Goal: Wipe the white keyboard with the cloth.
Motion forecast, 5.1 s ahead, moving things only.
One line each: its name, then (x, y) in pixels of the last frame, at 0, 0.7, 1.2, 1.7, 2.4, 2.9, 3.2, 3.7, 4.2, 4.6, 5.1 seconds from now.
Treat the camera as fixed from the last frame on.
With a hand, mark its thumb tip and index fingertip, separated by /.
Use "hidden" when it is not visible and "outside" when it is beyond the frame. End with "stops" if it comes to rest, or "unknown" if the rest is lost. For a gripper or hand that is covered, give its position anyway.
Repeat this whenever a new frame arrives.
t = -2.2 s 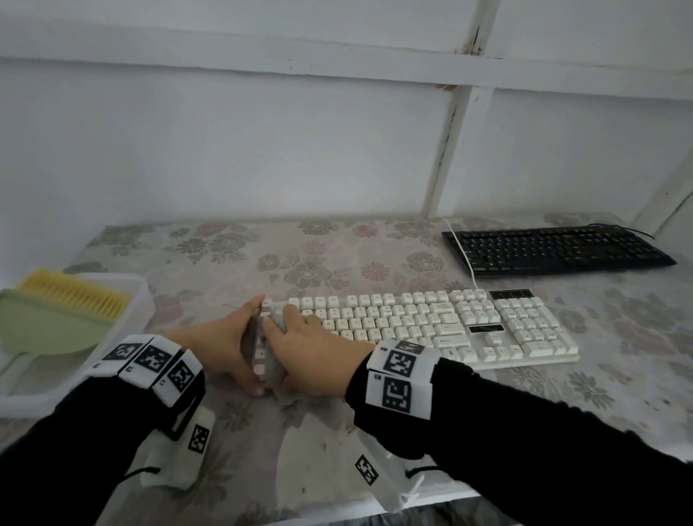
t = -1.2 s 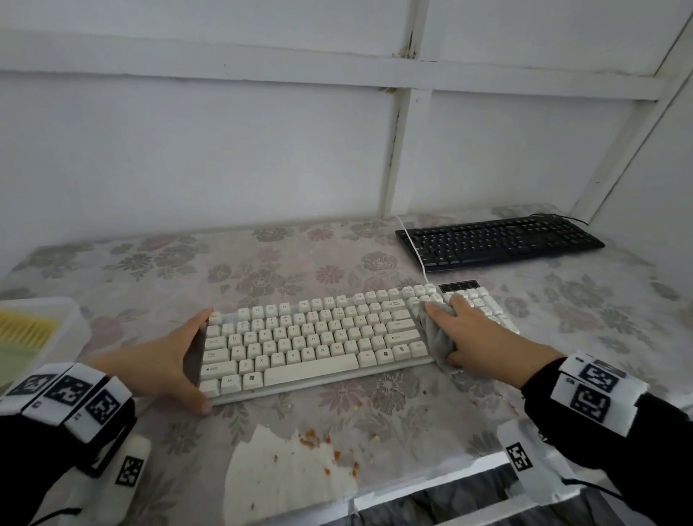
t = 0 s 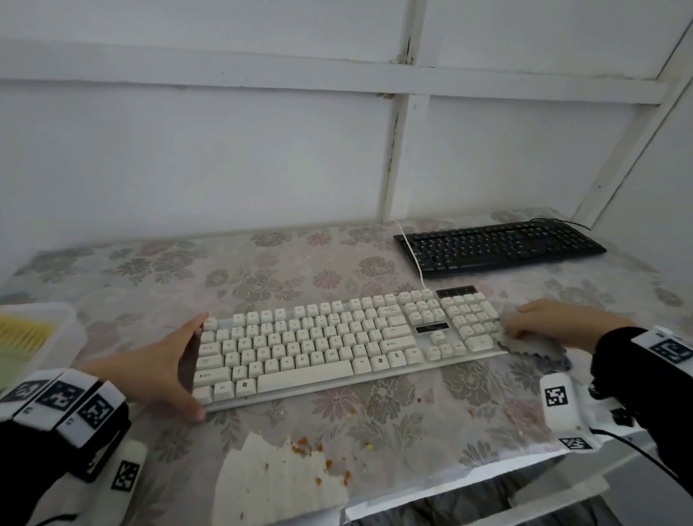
grey cloth: (531, 343) (330, 320) (167, 365) (215, 353) (294, 334) (323, 334) (329, 343) (237, 367) outside outside outside
green dustpan and yellow brush set: (15, 347) (15, 347) (15, 347) (15, 347) (15, 347) (15, 347) (15, 347) (15, 347) (15, 347) outside outside
left hand: (208, 426)/(210, 314) (209, 415)/(189, 317) (182, 431)/(187, 330) (154, 466)/(172, 349) (261, 305)/(256, 263) (313, 322)/(304, 283) (319, 321)/(306, 282) (209, 321)/(221, 285) outside outside outside
right hand: (510, 338)/(518, 342) (307, 312)/(305, 310) (173, 359)/(172, 358) (161, 409)/(160, 401) (283, 307)/(276, 277) (331, 294)/(318, 265) (330, 297)/(318, 282) (233, 332)/(226, 306) outside outside outside

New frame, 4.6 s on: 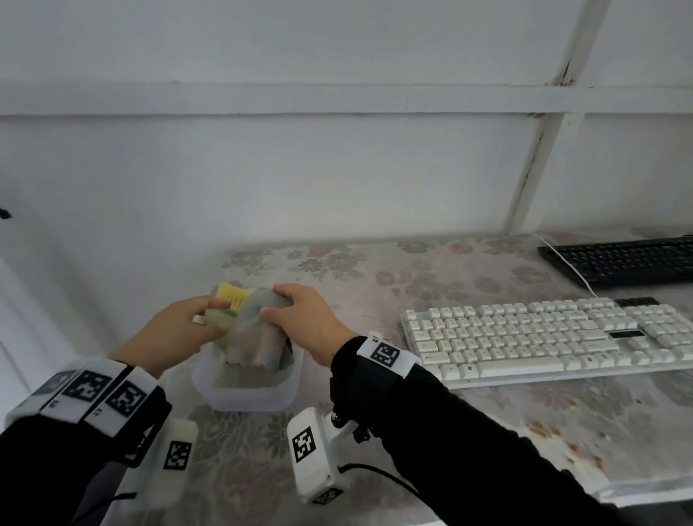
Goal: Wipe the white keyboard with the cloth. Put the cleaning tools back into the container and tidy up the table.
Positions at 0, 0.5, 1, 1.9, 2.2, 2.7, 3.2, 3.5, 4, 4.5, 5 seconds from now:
grey cloth: (258, 332) (257, 350) (251, 359) (270, 368) stops
white keyboard: (558, 339) (558, 339) (558, 339) (558, 339) (558, 339) (558, 339) (558, 340) (551, 340) (506, 331) (463, 305) (450, 281)
green dustpan and yellow brush set: (225, 311) (212, 298) (222, 295) (252, 326) stops
translucent plastic container: (250, 369) (250, 369) (250, 369) (252, 355) (245, 343) stops
left hand: (222, 329)/(235, 308) (198, 277)/(216, 258) (193, 281)/(213, 260) (247, 343)/(230, 300) (264, 333)/(239, 276) (454, 335)/(420, 279) (484, 377)/(410, 312) (470, 387)/(404, 319) (415, 374)/(364, 319) (376, 343)/(335, 297) (368, 313)/(332, 273)
right hand: (264, 310)/(270, 299) (266, 325)/(266, 325) (261, 356)/(281, 335) (253, 395)/(304, 306) (317, 360)/(346, 298) (602, 329)/(615, 293) (677, 365)/(672, 329) (666, 365)/(671, 335) (608, 347)/(612, 319) (558, 317)/(562, 297) (538, 295)/(545, 279)

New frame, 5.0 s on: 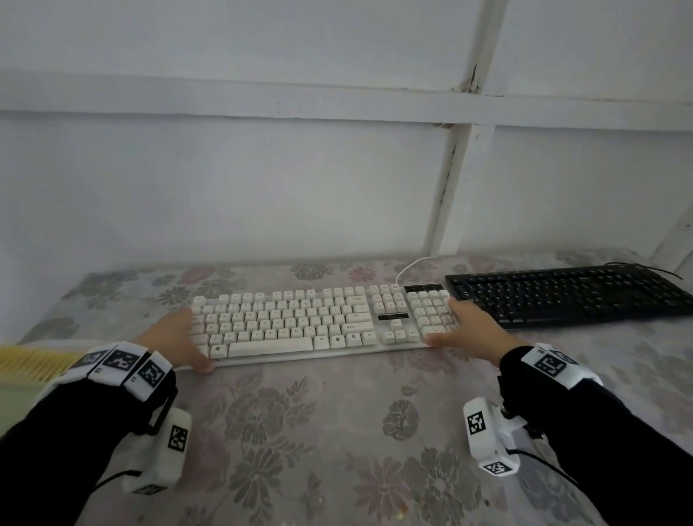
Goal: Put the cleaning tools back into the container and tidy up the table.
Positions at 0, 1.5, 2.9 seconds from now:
grey cloth: outside outside (40, 404)
green dustpan and yellow brush set: (22, 385) (22, 385) (52, 356)
translucent plastic container: (43, 374) (43, 374) (82, 377)
left hand: (216, 363)/(186, 309) (183, 426)/(158, 367) outside
right hand: (424, 339)/(437, 318) (292, 431)/(316, 358) (32, 425)/(95, 353)

